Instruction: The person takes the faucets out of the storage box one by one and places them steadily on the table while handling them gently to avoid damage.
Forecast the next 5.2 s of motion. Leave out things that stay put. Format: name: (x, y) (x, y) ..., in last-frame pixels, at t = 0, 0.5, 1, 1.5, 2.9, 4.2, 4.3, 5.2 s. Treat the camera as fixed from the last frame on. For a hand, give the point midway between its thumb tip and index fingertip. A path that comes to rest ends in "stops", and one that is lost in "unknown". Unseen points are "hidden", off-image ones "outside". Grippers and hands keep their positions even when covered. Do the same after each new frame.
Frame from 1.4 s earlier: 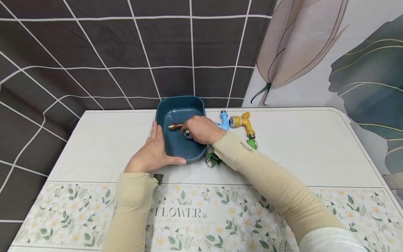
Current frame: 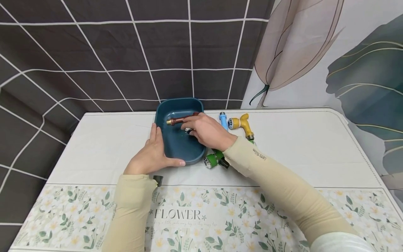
dark red faucet with brass tip: (187, 121) (189, 121) (194, 119) (206, 120) (233, 120) (255, 117) (257, 117) (263, 120)
right hand: (187, 131) (190, 131) (197, 131) (207, 133) (235, 130) (256, 124) (258, 124) (263, 125)

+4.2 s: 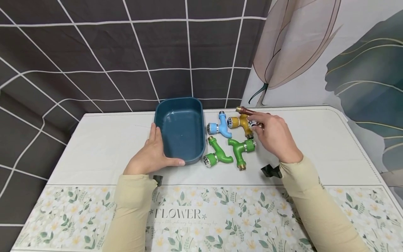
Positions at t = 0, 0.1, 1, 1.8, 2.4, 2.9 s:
dark red faucet with brass tip: (254, 116) (256, 116) (262, 119) (262, 121) stops
right hand: (255, 123) (257, 122) (262, 123) (263, 128) (261, 131) (260, 132)

